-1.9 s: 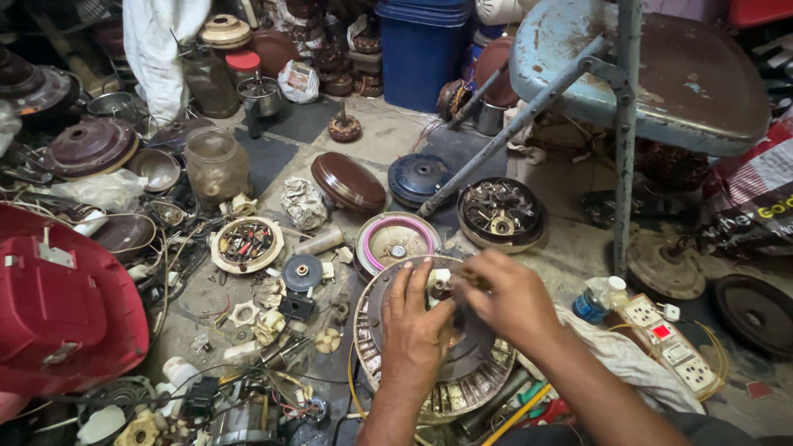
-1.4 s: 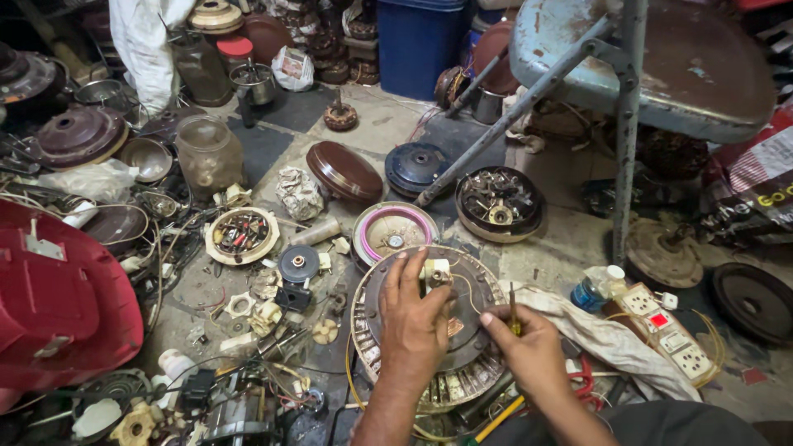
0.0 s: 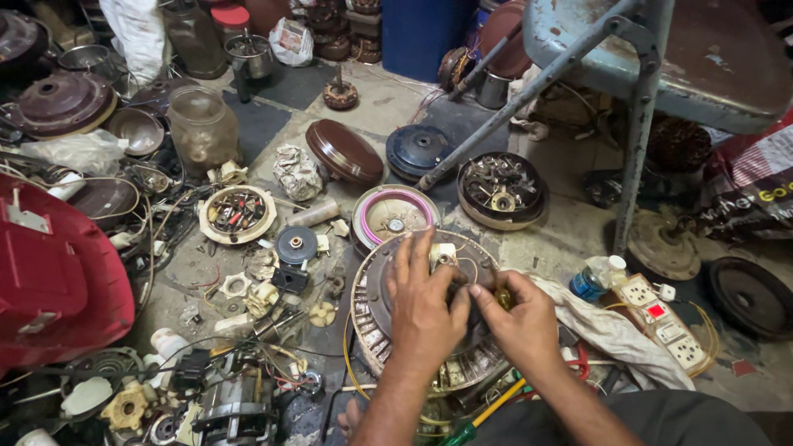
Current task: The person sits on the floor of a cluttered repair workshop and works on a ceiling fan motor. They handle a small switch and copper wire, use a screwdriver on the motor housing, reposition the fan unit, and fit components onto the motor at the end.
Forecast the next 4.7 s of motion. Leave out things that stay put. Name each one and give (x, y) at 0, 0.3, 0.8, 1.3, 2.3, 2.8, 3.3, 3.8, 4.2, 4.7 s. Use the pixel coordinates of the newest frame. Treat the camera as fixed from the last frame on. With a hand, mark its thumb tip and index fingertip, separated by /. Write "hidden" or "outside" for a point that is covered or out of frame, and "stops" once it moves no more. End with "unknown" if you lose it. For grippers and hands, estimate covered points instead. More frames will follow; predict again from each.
yellow-handled screwdriver: (502, 295) (500, 291) (500, 298) (502, 321) (508, 316) (512, 309) (516, 302) (502, 295) (508, 321) (497, 296)

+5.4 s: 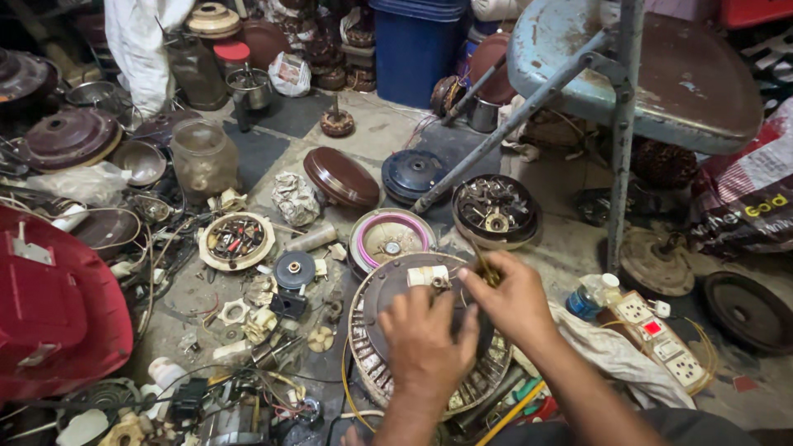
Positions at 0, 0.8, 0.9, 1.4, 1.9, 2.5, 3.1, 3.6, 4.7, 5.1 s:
yellow-handled screwdriver: (487, 269) (502, 286) (489, 285) hidden hidden (475, 295) (487, 310) (496, 310) (502, 300) (495, 295)
thin copper lead wire: (461, 292) (465, 294) (459, 301) (454, 295) (457, 312) (457, 316) (454, 306) (454, 307) (462, 302) (460, 303)
left hand: (464, 312)/(447, 298) (464, 318)/(458, 308) (462, 319)/(457, 310) (459, 320)/(450, 312) (444, 321)/(438, 310) (449, 321)/(443, 312) (453, 323)/(447, 312) (461, 326)/(456, 317) (459, 318)/(452, 304) (459, 318)/(452, 305)
right hand: (464, 274)/(470, 268) (475, 293)/(471, 287) (468, 292)/(466, 273) (471, 301)/(454, 286) (465, 310)/(465, 290) (461, 295)/(464, 280) (465, 306)/(471, 294) (467, 312)/(467, 309) (475, 304)/(477, 297) (467, 302)/(465, 302)

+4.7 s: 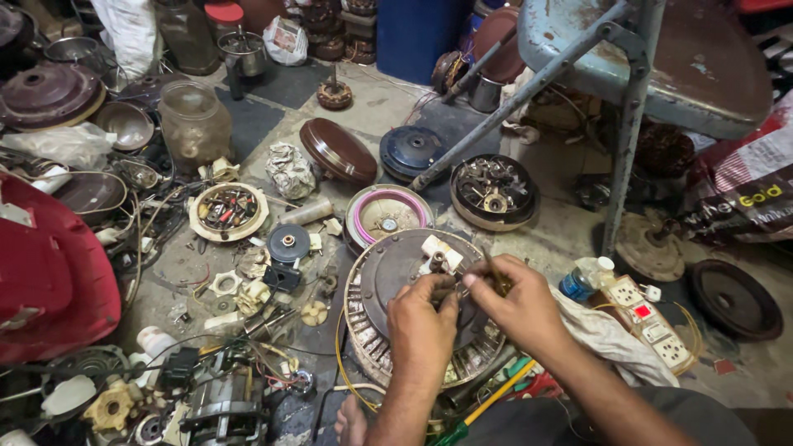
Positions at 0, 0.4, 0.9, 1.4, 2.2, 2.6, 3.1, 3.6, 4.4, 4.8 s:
yellow-handled screwdriver: (498, 279) (491, 274) (487, 269) (495, 268) (499, 278) (496, 280) (493, 283) (489, 286) (489, 259) (492, 302)
thin copper lead wire: (458, 280) (456, 281) (457, 285) (465, 285) (466, 285) (460, 284) (464, 289) (462, 282) (460, 296) (458, 281)
left hand: (454, 295)/(448, 281) (455, 296)/(448, 282) (455, 295)/(447, 283) (456, 295)/(448, 285) (456, 294)/(452, 284) (456, 293)/(451, 283) (456, 293)/(451, 283) (456, 295)/(449, 275) (435, 283)/(430, 273) (446, 285)/(444, 276)
right hand: (471, 283)/(473, 275) (463, 280)/(461, 280) (465, 279)/(462, 286) (475, 277)/(473, 275) (479, 284)/(478, 279) (472, 287)/(474, 281) (474, 300)/(473, 283) (477, 292)/(475, 271) (476, 270)/(473, 280) (469, 303)/(462, 291)

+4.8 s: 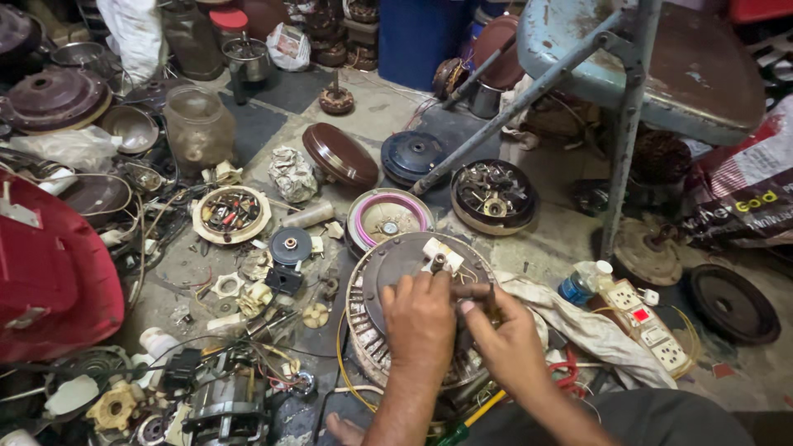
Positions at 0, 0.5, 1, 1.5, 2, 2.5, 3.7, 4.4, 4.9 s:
yellow-handled screwdriver: (492, 305) (477, 291) (465, 289) (468, 289) (464, 292) (463, 294) (461, 289) (454, 290) (483, 328)
thin copper lead wire: (458, 284) hidden hidden hidden hidden hidden hidden hidden (463, 250)
left hand: (446, 287)/(444, 279) (438, 293)/(430, 285) (426, 291)/(430, 275) (432, 288)/(426, 278) (432, 289)/(423, 285) (436, 292)/(427, 283) (410, 288)/(411, 273) (414, 287)/(413, 272) (429, 295)/(406, 262)
right hand: (469, 305)/(462, 294) (447, 291)/(444, 284) (444, 290)/(447, 278) (448, 291)/(449, 278) (447, 293)/(447, 279) (448, 295)/(444, 279) (438, 288)/(442, 289) (436, 288)/(440, 278) (472, 331)/(481, 299)

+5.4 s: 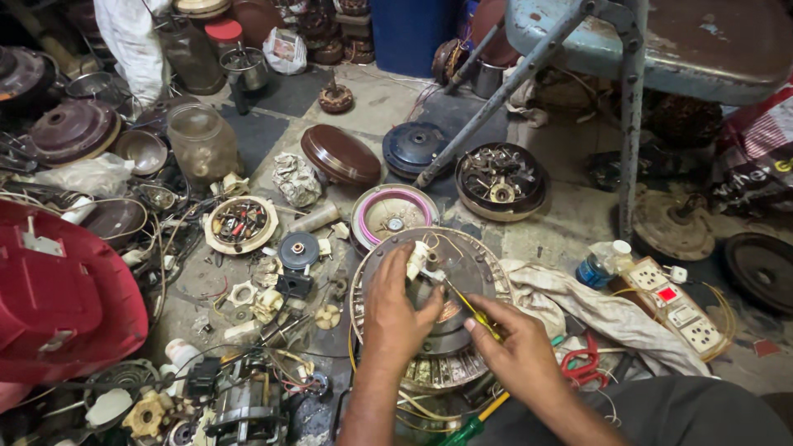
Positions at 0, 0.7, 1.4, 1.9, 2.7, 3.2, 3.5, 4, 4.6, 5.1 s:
yellow-handled screwdriver: (480, 317) (469, 304) (498, 292) (475, 280) (479, 286) (480, 282) (480, 282) (477, 285) (473, 285) (465, 288)
left hand: (438, 289)/(407, 243) (434, 291)/(410, 243) (434, 294)/(411, 242) (426, 300)/(410, 247) (439, 300)/(435, 281) (436, 297)/(435, 286) (437, 299)/(429, 289) (433, 301)/(421, 281) (424, 305)/(393, 253) (426, 303)/(396, 252)
right hand: (471, 324)/(471, 298) (479, 308)/(472, 300) (472, 298)/(474, 280) (448, 287)/(449, 274) (451, 292)/(450, 281) (451, 292)/(448, 282) (451, 291)/(449, 281) (447, 292)/(447, 281) (445, 292)/(447, 279) (445, 293)/(441, 277)

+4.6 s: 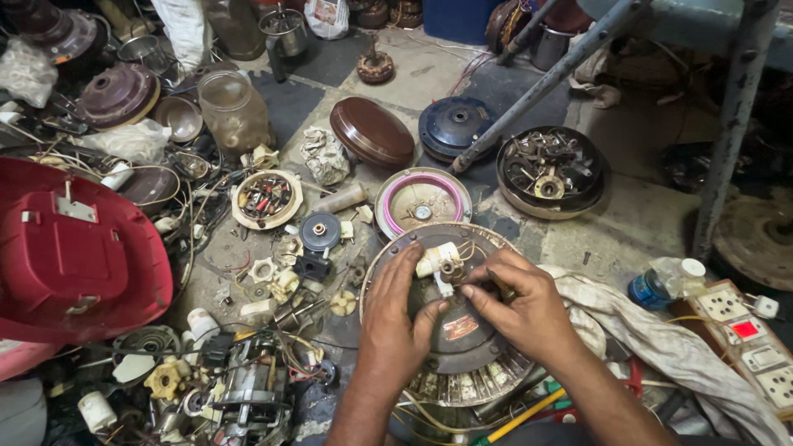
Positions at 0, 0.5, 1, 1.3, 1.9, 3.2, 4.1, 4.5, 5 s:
yellow-handled screwdriver: (501, 290) (490, 292) (487, 295) (486, 295) (500, 345) (494, 333) (515, 319) (502, 277) (493, 282)
left hand: (443, 305)/(413, 247) (445, 304)/(416, 246) (447, 305)/(421, 246) (447, 306)/(420, 247) (462, 302)/(433, 244) (462, 302)/(441, 249) stops
right hand: (468, 293)/(472, 279) (468, 295)/(465, 277) (472, 298)/(466, 276) (471, 298)/(466, 277) (496, 360)/(498, 324) (498, 344)/(494, 329) (502, 325)/(502, 318) (476, 285)/(474, 270) (473, 286)/(474, 277)

